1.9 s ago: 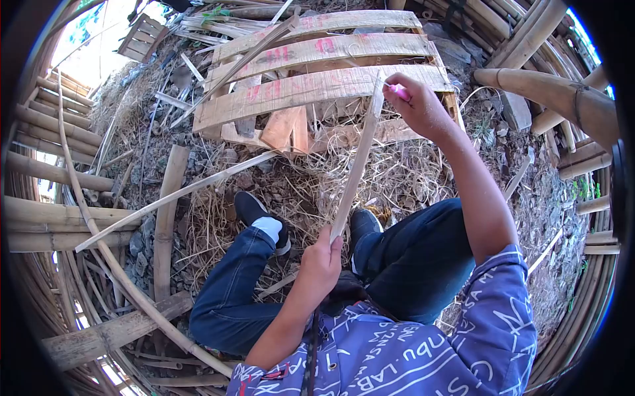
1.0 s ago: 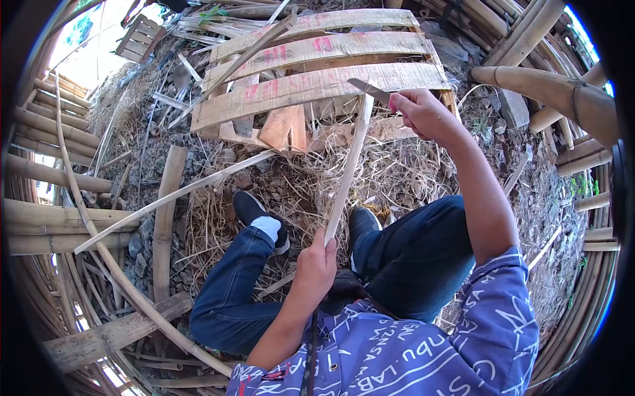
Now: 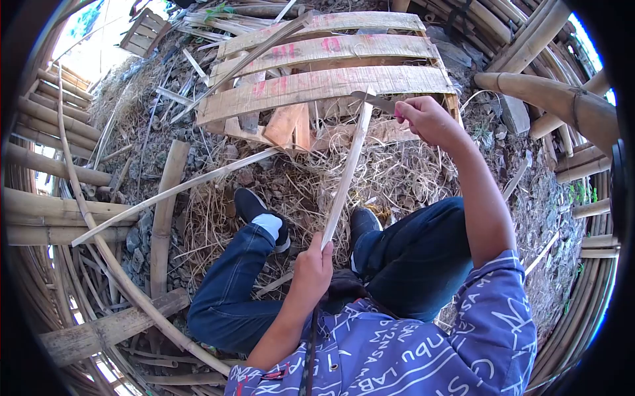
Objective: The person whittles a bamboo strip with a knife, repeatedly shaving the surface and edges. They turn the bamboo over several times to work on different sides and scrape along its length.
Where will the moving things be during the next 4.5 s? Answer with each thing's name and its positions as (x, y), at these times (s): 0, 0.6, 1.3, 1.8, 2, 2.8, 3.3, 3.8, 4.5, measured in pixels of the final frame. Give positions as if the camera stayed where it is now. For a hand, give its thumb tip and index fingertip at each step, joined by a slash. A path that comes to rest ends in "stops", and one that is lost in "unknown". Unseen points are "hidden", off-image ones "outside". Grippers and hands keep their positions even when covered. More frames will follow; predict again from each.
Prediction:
flat pale bamboo strip: (343, 188) (345, 197) (359, 176) (356, 169) (318, 157) (293, 145) (309, 164) (384, 187) (367, 194)
knife with pink handle: (385, 105) (387, 116) (481, 55) (445, 99) (410, 149) (358, 155) (363, 221) (387, 227) (381, 233)
left hand: (329, 239)/(324, 237) (330, 247)/(326, 244) (355, 196)/(344, 184) (356, 183)/(342, 171) (315, 175)/(290, 155) (299, 263)/(275, 238) (380, 308)/(377, 287) (340, 311)/(338, 300) (331, 292)/(328, 298)
right hand: (397, 97)/(400, 115) (401, 109)/(408, 128) (487, 79)/(479, 91) (450, 127)/(458, 124) (422, 176)/(428, 144) (363, 189)/(380, 197) (345, 248)/(352, 250) (364, 248)/(358, 252) (385, 243)/(373, 261)

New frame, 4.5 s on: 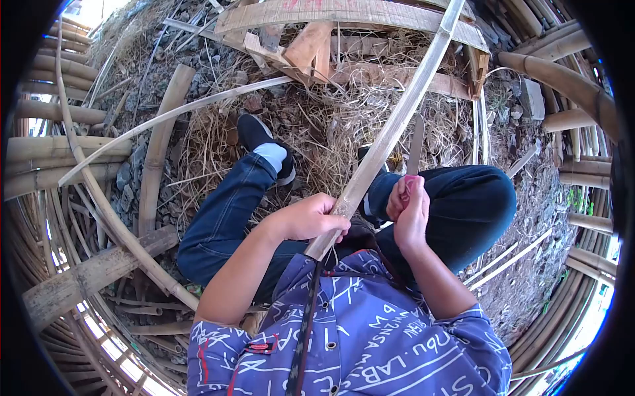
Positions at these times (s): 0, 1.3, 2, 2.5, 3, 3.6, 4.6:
flat pale bamboo strip: (402, 117) (383, 147) (410, 148) (406, 149) (399, 150) (408, 157) (411, 172)
knife with pink handle: (414, 160) (371, 210) (353, 274) (357, 240) (350, 241) (356, 253) (359, 244)
left hand: (351, 223)/(345, 230) (323, 237)/(326, 233) (336, 213)/(365, 240) (333, 219)/(361, 242) (335, 237)/(348, 253) (337, 249)/(343, 278) (352, 262)/(370, 277)
right hand: (417, 171)/(400, 191) (371, 234)/(369, 238) (355, 298)/(360, 284) (354, 275)/(361, 269) (358, 262)/(367, 256) (370, 259)/(401, 253) (383, 249)/(405, 251)

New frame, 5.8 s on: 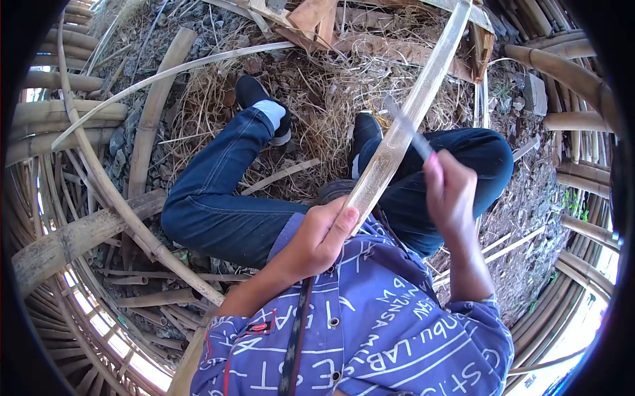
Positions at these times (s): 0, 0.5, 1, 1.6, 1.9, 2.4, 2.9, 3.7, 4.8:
flat pale bamboo strip: (414, 109) (419, 115) (414, 120) (405, 125) (395, 132) (409, 130) (407, 132) (408, 139) (382, 120)
knife with pink handle: (417, 139) (370, 183) (363, 196) (356, 195) (490, 108) (356, 191) (365, 179) (367, 160) (379, 105)
left hand: (354, 205)/(366, 206) (372, 219)/(375, 208) (367, 212)/(374, 205) (358, 204)/(366, 202) (339, 218)/(354, 215) (361, 208)/(369, 207) (360, 208)/(352, 215) (360, 210)/(349, 219) (303, 208)/(298, 213)
right hand: (408, 167)/(425, 182) (379, 205)/(402, 215) (371, 214)/(399, 217) (364, 211)/(401, 205) (478, 134)/(476, 145) (367, 210)/(398, 211) (377, 205)/(407, 208) (374, 184)/(403, 188) (390, 124)/(405, 139)

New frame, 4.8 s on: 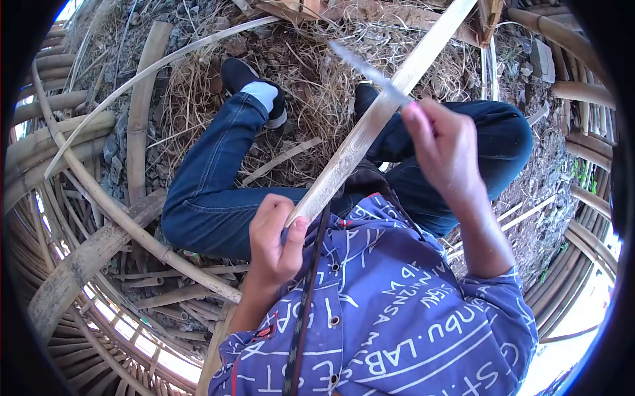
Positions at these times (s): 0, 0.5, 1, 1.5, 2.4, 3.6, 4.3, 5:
flat pale bamboo strip: (389, 101) (385, 100) (393, 92) (401, 93) (396, 95) (384, 91) (375, 92) (344, 97)
knife with pink handle: (385, 84) (404, 73) (370, 117) (356, 138) (350, 136) (351, 95) (427, 19) (448, 10)
left hand: (305, 214)/(300, 217) (318, 231)/(321, 210) (348, 185)/(334, 198) (362, 180)/(352, 184) (345, 182)/(343, 177) (326, 190)/(318, 195) (296, 213)/(291, 217) (258, 243)/(251, 250)
right hand: (399, 107)/(418, 123) (379, 104)/(379, 114) (388, 130)/(400, 153) (372, 156)/(405, 157) (367, 155)/(402, 160) (366, 114)/(392, 119) (434, 34)/(449, 51) (447, 19)/(459, 36)

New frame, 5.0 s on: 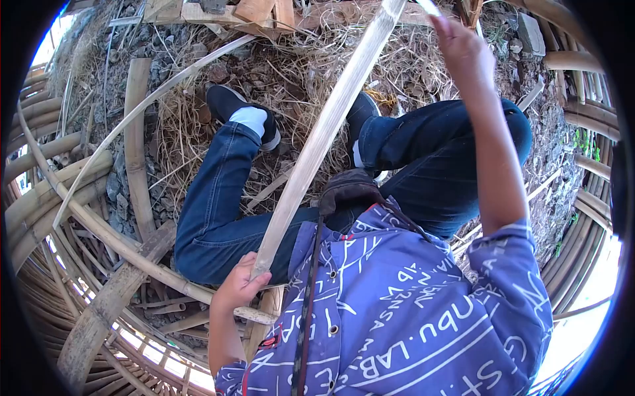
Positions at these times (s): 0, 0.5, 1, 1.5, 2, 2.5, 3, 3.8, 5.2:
flat pale bamboo strip: (332, 117) (334, 115) (340, 119) (342, 127) (346, 133) (333, 156) (335, 161) hidden (323, 135)
knife with pink handle: (429, 7) (309, 132) (309, 170) (309, 170) (323, 157) (322, 144) (327, 146) (336, 130) (306, 160)
left hand: (269, 274)/(264, 280) (267, 265)/(268, 270) (297, 258)/(285, 240) (296, 245)/(281, 227) (305, 247)/(292, 229) (306, 245)/(291, 230) (310, 247)/(292, 231) unknown
right hand: (429, 19)/(444, 34) (332, 150)/(355, 156) (329, 184)/(358, 175) (328, 187)/(359, 180) (341, 171)/(372, 160) (341, 156)/(374, 142) (346, 156)/(378, 138) (357, 138)/(387, 119) (325, 174)/(358, 164)

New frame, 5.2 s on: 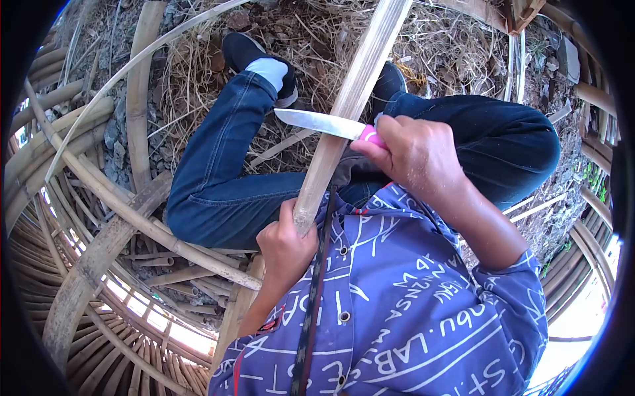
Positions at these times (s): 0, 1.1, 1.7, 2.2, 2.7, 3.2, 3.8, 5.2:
flat pale bamboo strip: (352, 101) (345, 104) (338, 93) (350, 93) (364, 84) (352, 90) (352, 72) (353, 112)
knife with pink handle: (335, 125) hidden (338, 62) outside outside outside (325, 134) (368, 47)
left hand: (309, 214)/(297, 201) (294, 231)/(286, 219) (311, 212)/(296, 209) (307, 227)/(295, 219) (303, 222)/(294, 213) (304, 222)/(293, 214) (321, 189)/(300, 182) (341, 194)/(317, 198)
right hand: (355, 145)/(392, 141) outside (359, 75)/(397, 76) outside outside/(458, 11) outside/(462, 15) (346, 158)/(369, 154) (407, 74)/(420, 70)

